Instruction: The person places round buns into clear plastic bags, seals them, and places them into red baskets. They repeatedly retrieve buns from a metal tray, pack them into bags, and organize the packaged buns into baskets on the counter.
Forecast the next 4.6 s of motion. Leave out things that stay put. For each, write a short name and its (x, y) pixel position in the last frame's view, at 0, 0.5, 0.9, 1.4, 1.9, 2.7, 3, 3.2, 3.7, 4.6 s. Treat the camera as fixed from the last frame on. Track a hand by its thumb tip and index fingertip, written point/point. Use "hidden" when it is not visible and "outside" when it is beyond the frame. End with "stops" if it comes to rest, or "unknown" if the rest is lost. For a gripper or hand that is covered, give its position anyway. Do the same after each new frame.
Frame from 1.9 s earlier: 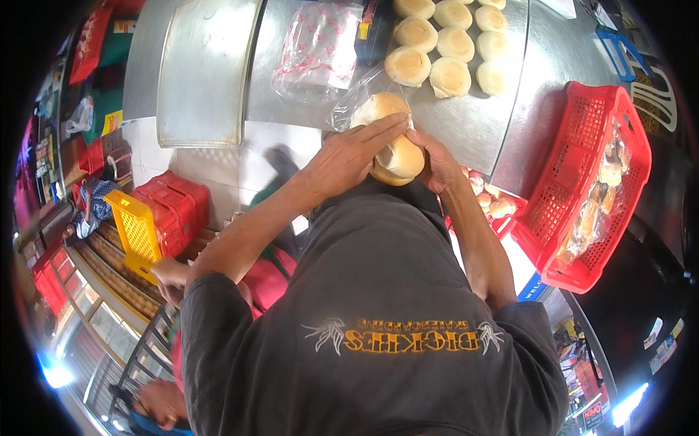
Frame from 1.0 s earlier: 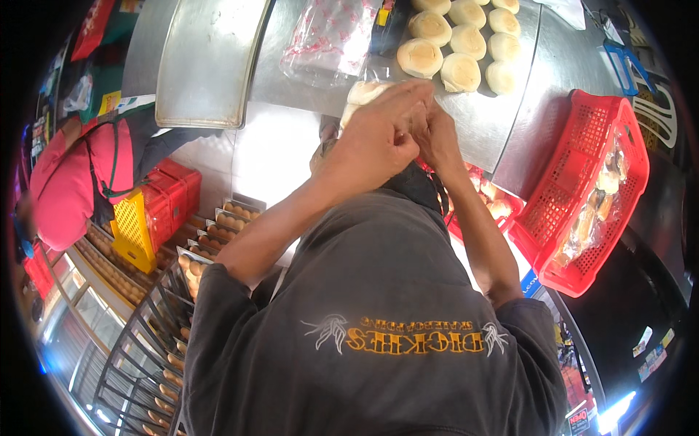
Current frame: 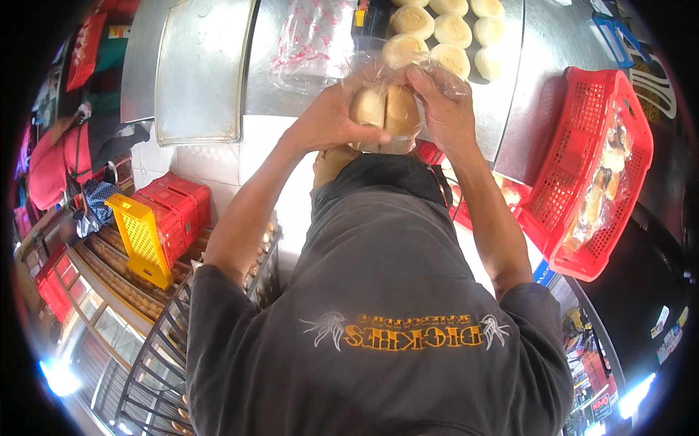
clear plastic bag of buns: (387, 109) (398, 128) (363, 115) (367, 102) (368, 107) (263, 140) (264, 131) (281, 94) (312, 22) (296, 107)
left hand: (387, 116)/(377, 69) (405, 138)/(399, 102) (388, 143)/(396, 117) (341, 43)/(377, 48) (320, 39)/(371, 40) (332, 38)/(352, 98) (319, 44)/(352, 96) (326, 85)/(349, 69) (351, 48)/(364, 24) (330, 101)/(343, 60)
right hand: (411, 75)/(402, 68) (392, 107)/(391, 96) (337, 87)/(349, 76) (390, 155)/(364, 73) (395, 145)/(406, 66) (356, 101)/(329, 78) (341, 75)/(318, 58) (358, 59)/(360, 50) (392, 33)/(392, 37) (338, 82)/(351, 74)

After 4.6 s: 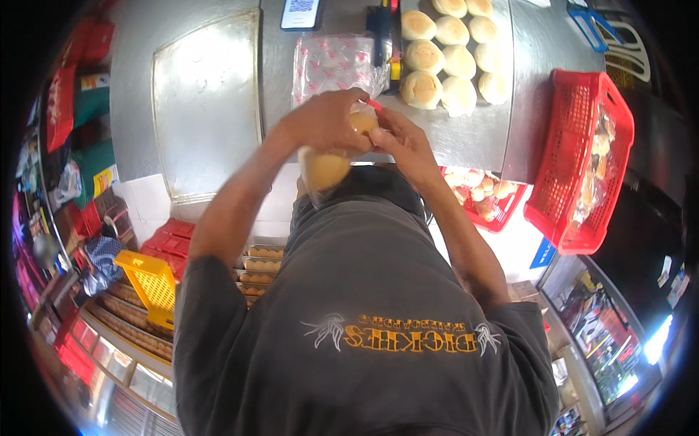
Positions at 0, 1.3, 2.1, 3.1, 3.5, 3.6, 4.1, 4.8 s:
clear plastic bag: hidden (333, 102) (306, 104) (329, 129) (338, 121) (332, 116) (209, 222) (312, 157)
left hand: (367, 149)/(364, 101) (330, 125)/(326, 123) (236, 53)/(263, 53) (313, 134)/(300, 141) (301, 120)/(297, 144) (302, 132)/(294, 156) (144, 235)/(141, 223) (267, 129)/(292, 131)
right hand: (375, 132)/(375, 116) (339, 143)/(343, 121) (308, 90)/(336, 42) (344, 82)/(351, 66) (332, 147)/(335, 123) (323, 134)/(328, 111) (348, 72)/(348, 58) (328, 129)/(320, 104)

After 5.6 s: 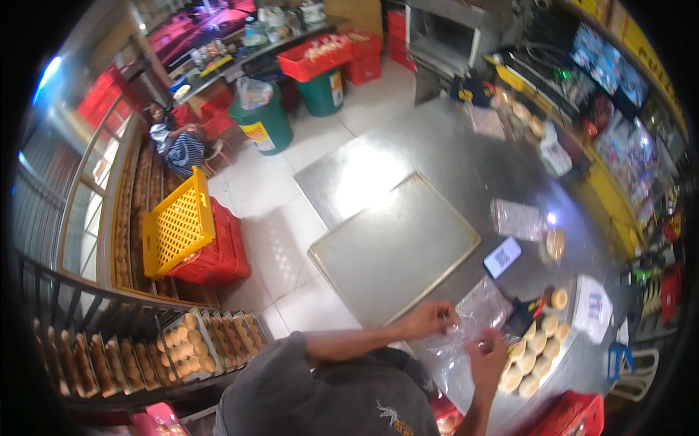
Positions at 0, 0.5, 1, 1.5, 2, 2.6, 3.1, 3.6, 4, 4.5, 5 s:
clear plastic bag: (450, 354) (447, 351) (437, 353) (430, 366) (440, 393) (445, 394) (444, 394) (444, 395) (449, 393) (469, 388) (475, 375)
pair of round buns: (513, 366) (513, 366) (513, 366) (513, 366) (508, 354) (514, 367) (516, 369) (503, 375) (502, 386) (529, 401) (489, 407)
round bun: (529, 331) (529, 331) (529, 331) (529, 331) (529, 331) (529, 331) (535, 340) (514, 355) stops
left hand: (458, 318)/(449, 323) (447, 330)/(445, 328) (422, 345)/(434, 352) (420, 342)/(435, 343) (424, 383)/(433, 381) (434, 380)/(441, 377) (430, 381)/(438, 378) (432, 377)/(440, 374) (436, 377)/(449, 376) (456, 373)/(478, 370) (461, 394)/(493, 390)
right hand: (464, 341)/(482, 330) (460, 337)/(461, 336) (445, 352)/(453, 344) (502, 353)/(520, 349) (499, 344)/(525, 333) (505, 349)/(533, 339) (514, 351)/(527, 341) (480, 374)/(506, 362) (491, 376)/(498, 366) (538, 404)/(523, 382) (491, 398)/(474, 390)

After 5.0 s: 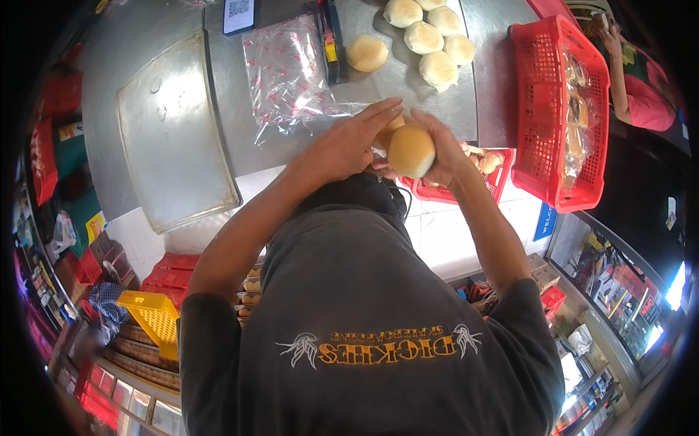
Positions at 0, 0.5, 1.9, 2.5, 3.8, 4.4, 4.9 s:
clear plastic bag: (355, 118) (367, 112) (369, 102) (369, 95) (376, 108) (369, 98) (381, 107)
pair of round buns: (403, 142) (375, 116) (379, 103) (377, 91) hidden hidden hidden
round bun: (367, 53) (367, 53) (366, 52) (437, 120) hidden hidden hidden
round bun: outside outside outside outside outside (464, 103) hidden
left hand: (370, 150)/(399, 107) (395, 159)/(428, 121) (397, 138)/(411, 111) (408, 130)/(423, 94) (406, 154)/(418, 115) (416, 134)/(426, 98) (423, 152)/(444, 117)
right hand: (407, 120)/(384, 127) (403, 167)/(388, 140) (389, 69)/(373, 51) (437, 118)/(433, 106) outside (460, 107)/(467, 86) (415, 131)/(423, 116)

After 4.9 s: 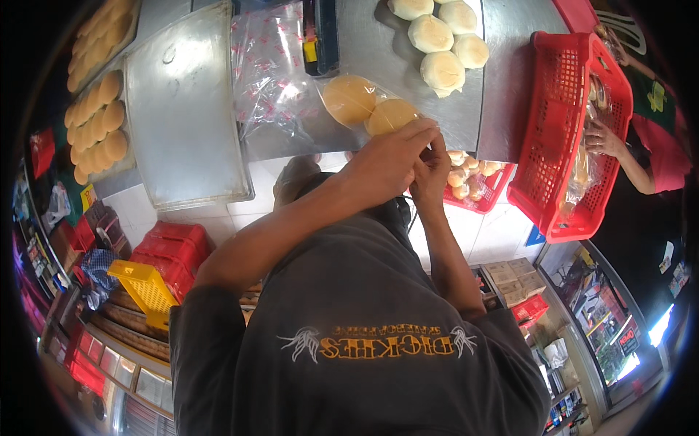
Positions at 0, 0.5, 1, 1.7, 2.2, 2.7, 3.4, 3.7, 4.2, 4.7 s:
clear plastic bag: (371, 109) (424, 139) (384, 117) (336, 148) (342, 140) (360, 128) (333, 155) (297, 218) (268, 119) (267, 63)
left hand: (410, 165)/(439, 130) (411, 157)/(443, 114) (386, 157)/(378, 83) (365, 166)/(369, 115) (305, 72)/(344, 74) (294, 78)/(341, 78) (285, 81)/(341, 92) (347, 120)/(370, 168) (298, 117)/(308, 69) (312, 86)/(313, 49)
right hand: (406, 138)/(418, 121) (410, 141)/(441, 89) (384, 80)/(384, 77) (314, 144)/(312, 134) (331, 168)/(307, 111) (380, 190)/(397, 100) (384, 147)/(377, 130) (356, 158)/(308, 151) (329, 70)/(337, 67) (347, 53)/(343, 49)

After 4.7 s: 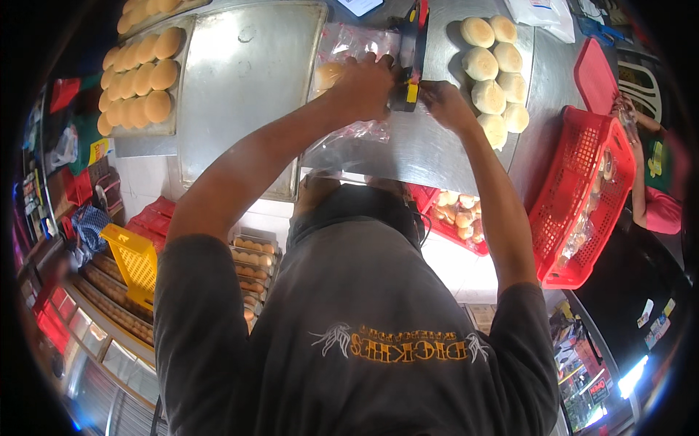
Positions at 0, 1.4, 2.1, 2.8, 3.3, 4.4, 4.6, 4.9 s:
clear plastic bag: (341, 78) (465, 263) hidden hidden hidden hidden hidden hidden
red basket of bagged buns: (457, 216) (457, 216) (457, 216) (457, 216) (441, 225) (443, 224) (440, 222) (435, 220)
left hand: (377, 113)/(386, 79) (354, 143)/(358, 135) (348, 205)/(355, 190) (333, 171)/(338, 157) (387, 134)/(390, 115) (405, 141)/(402, 126) (416, 132)/(412, 127) (386, 93)/(391, 81)
right hand: (415, 93)/(410, 87) (480, 268)/(475, 252) (352, 256)/(368, 250) (352, 258)/(379, 260) (412, 204)/(421, 208) (415, 213)/(422, 215) (416, 220)/(426, 222) (419, 223)/(428, 225)

